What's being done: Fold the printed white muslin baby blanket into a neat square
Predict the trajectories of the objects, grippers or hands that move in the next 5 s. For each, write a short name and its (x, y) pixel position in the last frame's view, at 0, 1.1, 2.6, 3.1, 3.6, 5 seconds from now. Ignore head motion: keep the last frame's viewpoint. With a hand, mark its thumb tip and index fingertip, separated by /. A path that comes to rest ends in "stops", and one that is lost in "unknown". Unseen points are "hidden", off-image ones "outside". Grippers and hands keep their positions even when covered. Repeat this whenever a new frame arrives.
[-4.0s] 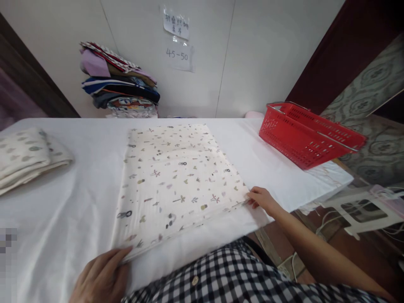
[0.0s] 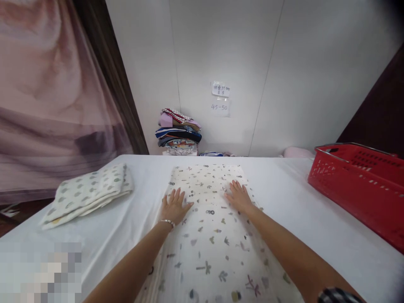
white printed muslin baby blanket: (211, 227) (210, 220) (217, 235) (218, 239) (218, 240) (215, 233)
left hand: (189, 204)/(180, 193) (187, 181)/(178, 177) (170, 238)/(166, 221) outside/(142, 287) outside outside
right hand: (228, 195)/(232, 185) (229, 177)/(233, 172) (259, 239)/(258, 222) (282, 266)/(272, 245) outside/(303, 284) outside/(291, 276)

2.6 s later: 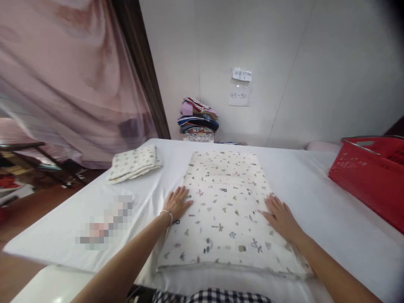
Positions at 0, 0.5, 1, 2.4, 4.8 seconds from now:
white printed muslin baby blanket: (227, 206) (228, 208) (228, 209) (226, 202) (227, 187)
left hand: (190, 202)/(187, 191) (163, 240)/(172, 228) (152, 265)/(169, 247) (165, 250)/(173, 238) unknown
right hand: (264, 215)/(265, 202) (282, 238)/(276, 222) (315, 277)/(299, 253) (305, 268)/(289, 244) (255, 166)/(262, 165)

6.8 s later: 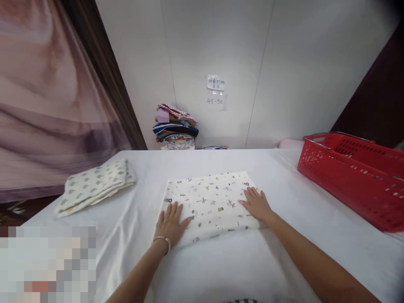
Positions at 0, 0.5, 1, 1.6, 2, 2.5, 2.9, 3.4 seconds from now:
white printed muslin baby blanket: (211, 205) (213, 206) (214, 205) (235, 213) (234, 219) (240, 216) stops
right hand: (241, 200)/(244, 190) (241, 190)/(243, 182) (262, 206)/(264, 195) (288, 204)/(294, 198) (281, 211)/(284, 201) (201, 218)/(200, 207) (195, 204)/(198, 200) (192, 202)/(194, 201)

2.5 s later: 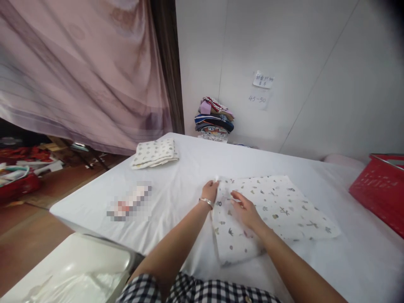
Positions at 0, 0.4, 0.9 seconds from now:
left hand: (220, 181)/(220, 184) (231, 195)/(235, 190) (225, 188)/(229, 189)
right hand: (232, 200)/(232, 191) (230, 187)/(230, 184) (227, 184)/(227, 184)

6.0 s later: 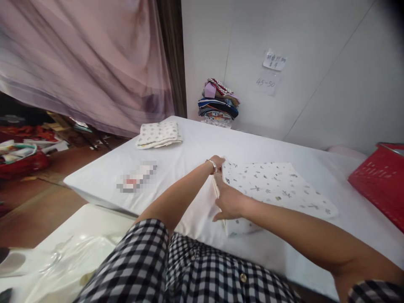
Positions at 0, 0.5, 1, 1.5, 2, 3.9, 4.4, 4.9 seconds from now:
white printed muslin baby blanket: (271, 187) (270, 192) (267, 193) (266, 194) (269, 194) (238, 185) (239, 184) (244, 186)
right hand: (214, 223)/(224, 210) (226, 249)/(218, 243) (220, 248)/(221, 247) (219, 246)/(221, 247) (224, 222)/(219, 210) (288, 193)/(288, 187) (295, 194)/(296, 194) (296, 200)/(291, 204)

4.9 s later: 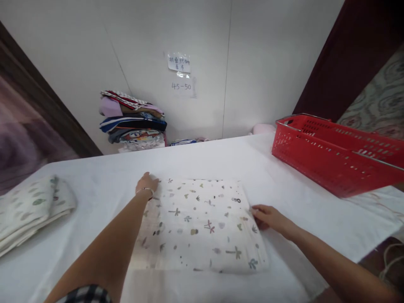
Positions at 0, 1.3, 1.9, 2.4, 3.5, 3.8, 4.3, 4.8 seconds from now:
white printed muslin baby blanket: (199, 223) (188, 216) (189, 218) (189, 219) (190, 218) (188, 218) (186, 218) (184, 217)
left hand: (158, 179)/(148, 172) (235, 184)/(233, 186) (237, 185)/(230, 183) (237, 191)/(232, 188) (236, 189)/(234, 189) (232, 191)/(230, 190) (229, 190)/(223, 176) (234, 189)/(231, 184)
right hand: (251, 211)/(249, 214) (242, 183)/(240, 176) (240, 185)/(238, 179) (241, 185)/(239, 179) (239, 188)/(237, 181) (240, 186)/(239, 178) (238, 189)/(236, 179) (238, 186)/(239, 188)

